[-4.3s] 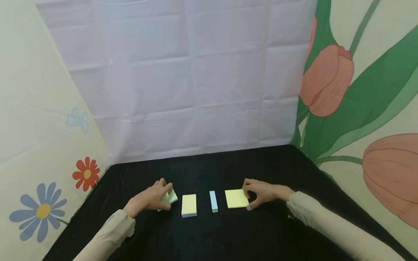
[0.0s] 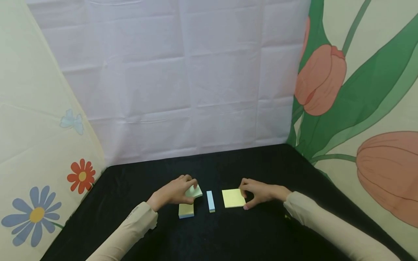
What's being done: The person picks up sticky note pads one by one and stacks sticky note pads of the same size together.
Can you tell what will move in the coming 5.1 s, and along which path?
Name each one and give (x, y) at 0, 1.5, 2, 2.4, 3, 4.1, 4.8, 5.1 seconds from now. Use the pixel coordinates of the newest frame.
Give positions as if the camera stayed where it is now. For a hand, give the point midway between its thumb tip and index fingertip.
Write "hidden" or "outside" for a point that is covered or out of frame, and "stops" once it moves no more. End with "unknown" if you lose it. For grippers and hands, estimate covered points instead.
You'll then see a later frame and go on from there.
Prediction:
light green square sticky note pad: (193, 191) (204, 192) (208, 193) (212, 193) (218, 191) (228, 194) (233, 196) (235, 198)
left hand: (204, 194) (215, 195) (219, 197) (223, 196) (230, 195) (239, 198) (245, 200) (248, 200)

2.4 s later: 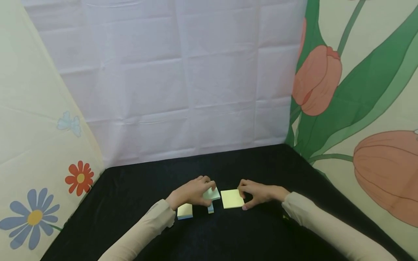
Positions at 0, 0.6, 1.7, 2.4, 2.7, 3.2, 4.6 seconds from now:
light green square sticky note pad: (210, 194) (216, 192) (226, 195) (232, 197) (233, 198) stops
left hand: (222, 196) (228, 195) (238, 198) (243, 200) (247, 200) stops

